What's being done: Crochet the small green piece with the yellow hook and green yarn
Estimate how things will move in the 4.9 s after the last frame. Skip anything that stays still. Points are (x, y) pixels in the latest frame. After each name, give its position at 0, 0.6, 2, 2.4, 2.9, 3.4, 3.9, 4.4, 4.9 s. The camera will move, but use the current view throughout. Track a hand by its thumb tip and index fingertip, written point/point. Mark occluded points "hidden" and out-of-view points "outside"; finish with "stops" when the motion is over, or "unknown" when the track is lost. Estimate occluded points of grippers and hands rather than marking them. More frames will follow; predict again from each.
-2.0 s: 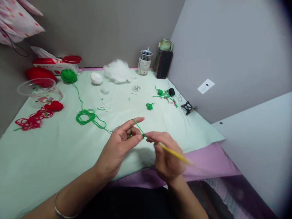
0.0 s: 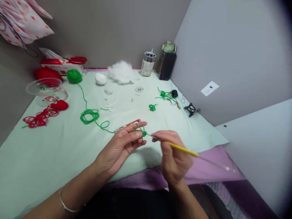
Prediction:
yellow-handled crochet hook: (182, 148) (182, 145) (169, 157) (170, 160) (159, 168) (175, 144) (175, 142) (181, 133) (152, 164)
small green crochet piece: (144, 134) (144, 131) (147, 129) (146, 130) (146, 133) (147, 136) (147, 136) (144, 137) (143, 133)
loosely coiled green yarn strand: (90, 116) (91, 116) (90, 116) (89, 114) (83, 114) (87, 115) stops
right hand: (160, 140)/(153, 134) (161, 137)/(156, 132) (153, 139)/(147, 132) (151, 141)/(144, 135) (149, 143)/(141, 138) (153, 137)/(146, 133) (157, 135)/(150, 133) (166, 132)/(156, 132) (146, 142)/(135, 136)

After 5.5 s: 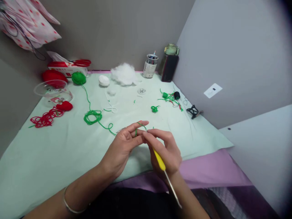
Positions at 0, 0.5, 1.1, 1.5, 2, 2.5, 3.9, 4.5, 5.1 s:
yellow-handled crochet hook: (160, 161) (179, 137) (185, 144) (177, 169) (174, 166) (186, 144) (182, 135) (177, 142) (177, 149)
left hand: (150, 132)/(149, 122) (150, 133)/(149, 124) (149, 134)/(148, 125) (149, 135)/(148, 126) (148, 134)/(148, 125) (148, 134)/(149, 123) (150, 129)/(147, 118) (153, 132)/(148, 120) (151, 131)/(146, 116)
right hand: (148, 140)/(143, 134) (161, 132)/(155, 130) (165, 139)/(157, 137) (153, 147)/(146, 145) (150, 148)/(146, 141) (167, 138)/(161, 136) (165, 131)/(158, 130) (158, 135)/(154, 131) (158, 139)/(154, 133)

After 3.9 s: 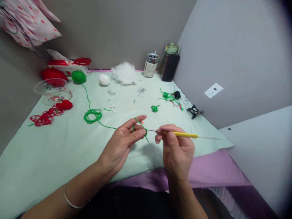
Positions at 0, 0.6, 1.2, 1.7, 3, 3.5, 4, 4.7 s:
yellow-handled crochet hook: (182, 134) (178, 141) (178, 148) (180, 147) (169, 140) (176, 134) (187, 142) (184, 154)
left hand: (150, 128)/(147, 118) (153, 132)/(148, 119) (151, 130)/(146, 116) (153, 131)/(150, 120) (151, 131)/(150, 122) (151, 133)/(150, 122) (150, 136)/(150, 125) (151, 133)/(151, 123)
right hand: (165, 131)/(158, 129) (159, 134)/(155, 131) (158, 138)/(154, 133) (161, 137)/(157, 132) (152, 135)/(149, 131) (164, 131)/(157, 129) (170, 137)/(159, 137) (162, 142)/(152, 137)

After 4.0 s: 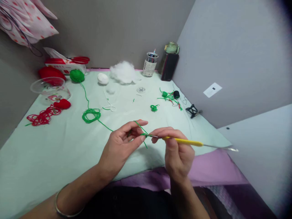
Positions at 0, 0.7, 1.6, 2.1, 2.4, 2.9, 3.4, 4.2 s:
yellow-handled crochet hook: (185, 141) (182, 153) (174, 143) (172, 139) (175, 132) (181, 153) (171, 158) (178, 138)
right hand: (168, 137)/(157, 137) (160, 142)/(150, 137) (157, 136)/(149, 135) (153, 135)/(148, 133) (162, 130)/(155, 132) (158, 144)/(149, 142) (153, 142)/(145, 137) (159, 132)/(154, 131)

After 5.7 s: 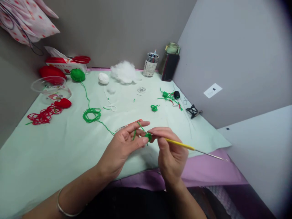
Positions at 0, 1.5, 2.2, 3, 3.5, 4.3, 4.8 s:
yellow-handled crochet hook: (179, 144) (155, 169) (175, 149) (181, 134) (158, 167) (178, 143) (183, 138)
loosely coiled green yarn strand: (92, 115) (92, 115) (94, 117) (94, 116) (96, 117) stops
left hand: (153, 137)/(151, 123) (150, 135)/(148, 123) (148, 133)/(150, 126) (148, 136)/(149, 123) (149, 132)/(150, 124) (152, 138)/(152, 124) (148, 131)/(149, 124)
right hand: (158, 135)/(151, 134) (146, 144)/(139, 138) (155, 139)/(151, 134) (166, 132)/(157, 134) (150, 143)/(142, 138) (159, 136)/(152, 135) (165, 134)/(158, 133)

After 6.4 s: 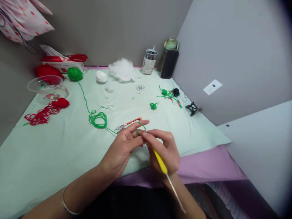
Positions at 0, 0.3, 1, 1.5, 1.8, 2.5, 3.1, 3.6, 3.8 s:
yellow-handled crochet hook: (161, 162) (185, 139) (185, 138) (173, 157) (179, 142) (181, 137) (179, 155) (179, 140) (175, 145)
loosely coiled green yarn strand: (98, 120) (101, 122) (102, 121) (106, 124) (107, 124) (107, 125) (107, 125) (111, 126) (111, 126)
left hand: (152, 133)/(150, 121) (147, 133)/(149, 124) (148, 136)/(150, 125) (149, 131)/(149, 122) (154, 135)/(152, 123) (153, 137)/(151, 125) (151, 138)/(150, 129) (152, 135)/(152, 124) (153, 135)/(151, 123)
right hand: (148, 141)/(142, 134) (168, 135)/(161, 134) (168, 135)/(159, 133) (155, 142)/(148, 135) (157, 135)/(150, 132) (162, 131)/(154, 130) (156, 146)/(149, 138) (162, 135)/(154, 133) (154, 138)/(147, 133)

